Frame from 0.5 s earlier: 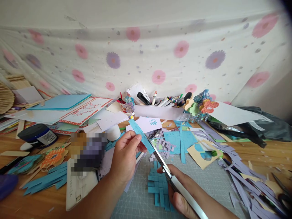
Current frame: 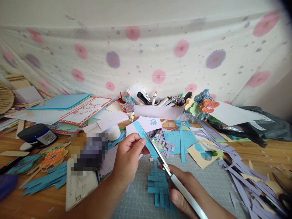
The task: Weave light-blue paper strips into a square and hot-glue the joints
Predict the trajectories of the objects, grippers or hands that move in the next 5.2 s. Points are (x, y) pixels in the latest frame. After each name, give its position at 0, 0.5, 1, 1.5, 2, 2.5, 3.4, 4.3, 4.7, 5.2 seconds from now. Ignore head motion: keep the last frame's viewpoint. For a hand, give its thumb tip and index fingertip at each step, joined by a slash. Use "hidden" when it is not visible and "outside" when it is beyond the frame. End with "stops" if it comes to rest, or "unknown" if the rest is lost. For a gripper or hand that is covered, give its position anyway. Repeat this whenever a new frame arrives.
large silver scissors: (170, 174) (170, 174) (169, 172) (170, 172) (169, 171) (182, 149) (195, 140) (189, 146) (188, 148) (171, 167)
light-blue paper strip: (146, 139) (146, 141) (150, 147) (153, 149) (155, 151) (153, 148) (171, 159) (166, 146) (164, 146) (141, 131)
left hand: (146, 139)/(145, 147) (147, 139)/(146, 148) (150, 144)/(149, 154) (152, 146)/(150, 156) (154, 147)/(153, 158) (154, 145)/(151, 152) (171, 163)/(162, 167) (172, 157)/(169, 161) (170, 156)/(168, 163) (147, 137)/(144, 144)
right hand: (169, 195)/(166, 191) (167, 194)/(163, 187) (167, 192)/(160, 177) (171, 191)/(159, 177) (165, 186)/(157, 170) (181, 155)/(173, 151) (184, 155)/(183, 139) (176, 160)/(177, 143) (173, 161)/(176, 146) (177, 184)/(171, 183)

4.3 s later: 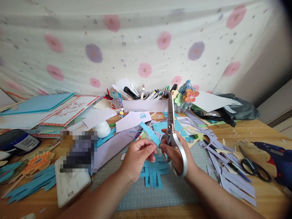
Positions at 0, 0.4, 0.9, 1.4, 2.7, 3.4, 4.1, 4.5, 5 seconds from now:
large silver scissors: (172, 133) (170, 135) (155, 152) (154, 153) (155, 156) (154, 156) (154, 154) (153, 155) (153, 157)
light-blue paper strip: (151, 135) (149, 135) (126, 125) (125, 125) (124, 125) (127, 127) (130, 129) (131, 129) (129, 132)
left hand: (156, 144)/(155, 148) (155, 143)/(153, 149) (132, 129)/(130, 136) (132, 129)/(129, 135) (131, 129)/(128, 134) (133, 130)/(131, 137) (136, 134)/(133, 141) (136, 133)/(135, 138) (130, 128)/(128, 135)
right hand: (160, 146)/(161, 132) (157, 147)/(160, 134) (158, 164)/(156, 166) (157, 166)/(156, 169) (157, 174)/(151, 159) (152, 169)/(154, 171) (154, 170)/(148, 160) (153, 168)/(146, 160) (152, 170)/(147, 163)

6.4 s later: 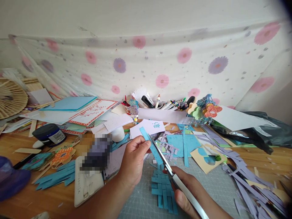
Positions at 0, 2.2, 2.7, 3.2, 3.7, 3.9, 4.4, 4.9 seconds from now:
large silver scissors: (171, 173) (179, 152) (198, 145) (197, 146) (194, 143) (193, 143) (192, 145) (189, 147)
light-blue paper strip: (151, 145) (149, 139) (155, 144) (161, 150) (173, 157) (173, 156) (170, 171) (168, 173)
left hand: (151, 141)/(150, 148) (151, 136)/(147, 139) (160, 143)/(156, 145) (164, 149)/(159, 152) (172, 160)/(167, 160) (172, 159)/(167, 161) (175, 164)/(176, 177) (177, 168)/(171, 172)
right hand: (174, 193)/(168, 186) (181, 160)/(172, 162) (200, 149)/(201, 145) (199, 152)/(202, 146) (186, 154)/(186, 146) (186, 157)/(184, 146) (185, 160)/(183, 145) (183, 162)/(181, 149)

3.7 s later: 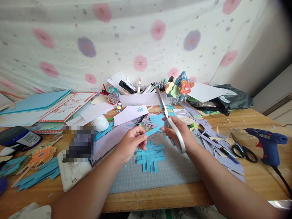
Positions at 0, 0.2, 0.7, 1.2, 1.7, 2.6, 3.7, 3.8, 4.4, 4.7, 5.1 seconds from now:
large silver scissors: (167, 117) (165, 117) (166, 119) (163, 122) (165, 121) (143, 145) (144, 145) (144, 145) (145, 144) stops
light-blue paper strip: (150, 133) (150, 132) (147, 144) (146, 146) (143, 138) (127, 126) (127, 127) (127, 127) (131, 129) (131, 129) (134, 131)
left hand: (149, 135)/(145, 137) (149, 135)/(145, 137) (150, 137)/(153, 147) (153, 140)/(148, 145) (146, 132)/(142, 139) (124, 122)/(125, 132) (124, 122)/(125, 131) (124, 122)/(125, 131) (128, 124)/(128, 134) (127, 124)/(128, 134) (131, 125)/(131, 137)
right hand: (160, 128)/(162, 122) (159, 130)/(159, 122) (160, 133)/(159, 122) (158, 135)/(158, 125) (160, 130)/(159, 126) (142, 160)/(137, 150) (141, 158)/(140, 152) (141, 157)/(140, 151) (142, 157)/(141, 150) (145, 155)/(139, 148) (144, 158)/(139, 145)

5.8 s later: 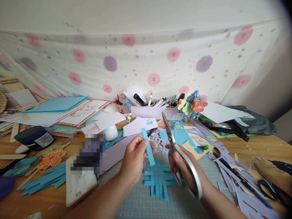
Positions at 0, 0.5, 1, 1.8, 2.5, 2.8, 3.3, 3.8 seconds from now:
large silver scissors: (173, 147) (172, 151) (167, 156) (161, 164) (162, 164) (161, 164) (170, 153) (173, 146)
light-blue paper strip: (148, 147) (157, 149) (145, 136) (140, 135) (141, 135) (140, 136) (144, 138) (157, 148)
left hand: (149, 140)/(147, 148) (158, 145)/(156, 153) (147, 138)/(143, 145) (143, 136)/(140, 143) (142, 136)/(139, 144) (142, 136)/(138, 145) (146, 138)/(142, 146) (159, 150)/(156, 156)
right hand: (172, 154)/(164, 153) (163, 165)/(162, 150) (166, 171)/(161, 164) (163, 181)/(157, 161) (166, 185)/(159, 163) (164, 184)/(158, 164) (171, 159)/(164, 157) (163, 161)/(164, 147)

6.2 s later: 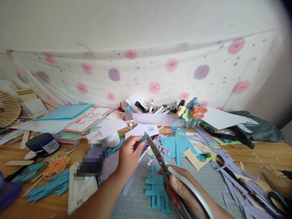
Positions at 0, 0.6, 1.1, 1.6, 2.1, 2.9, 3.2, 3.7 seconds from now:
large silver scissors: (166, 170) (192, 147) (185, 146) (191, 149) stops
light-blue paper strip: (140, 142) (150, 149) (158, 163) (179, 160) (177, 178) (178, 180) (177, 182) (179, 180)
left hand: (143, 142)/(144, 139) (157, 151)/(157, 152) (164, 157)/(157, 161) (155, 151)/(153, 144) (163, 189)/(166, 185) (162, 193)/(167, 186) (161, 194)/(168, 186) (161, 194)/(172, 189)
right hand: (170, 178)/(162, 182) (193, 152)/(195, 151) (177, 152)/(179, 149) (183, 148)/(187, 151) (176, 165)/(176, 167) (180, 169)/(176, 164) (176, 168)/(171, 163) (178, 168)/(170, 162)

